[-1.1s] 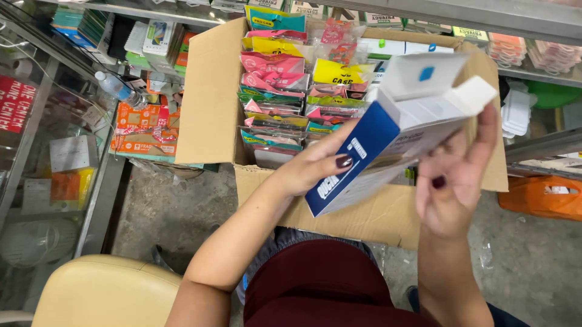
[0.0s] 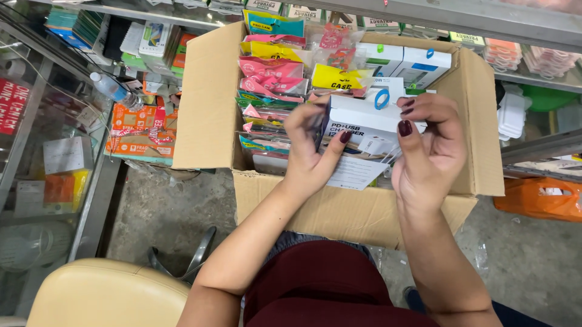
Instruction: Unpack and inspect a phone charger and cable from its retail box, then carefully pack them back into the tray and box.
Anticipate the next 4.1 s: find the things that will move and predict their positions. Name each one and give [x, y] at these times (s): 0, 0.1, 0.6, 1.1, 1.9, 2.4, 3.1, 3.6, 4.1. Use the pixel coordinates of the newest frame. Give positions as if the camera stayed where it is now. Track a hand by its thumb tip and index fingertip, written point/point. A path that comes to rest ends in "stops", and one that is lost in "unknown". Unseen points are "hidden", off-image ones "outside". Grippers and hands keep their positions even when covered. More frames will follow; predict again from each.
white and blue charger retail box: [362, 141] [362, 142] [365, 143] [368, 143] [362, 138] [361, 138] [361, 134] [348, 122] [372, 130]
left hand: [346, 135]/[321, 109] [346, 136]/[316, 101] [342, 123]/[344, 116] [344, 121]/[350, 109] [360, 137]/[346, 112] [356, 128]/[344, 108] [349, 129]/[352, 114] [374, 164]/[335, 97] [342, 123]/[339, 97]
right hand: [402, 124]/[411, 124] [399, 123]/[408, 122] [400, 120]/[404, 121] [410, 120]/[403, 119] [379, 135]/[396, 120] [378, 128]/[393, 117] [364, 162]/[410, 99] [371, 173]/[373, 123] [407, 177]/[419, 126]

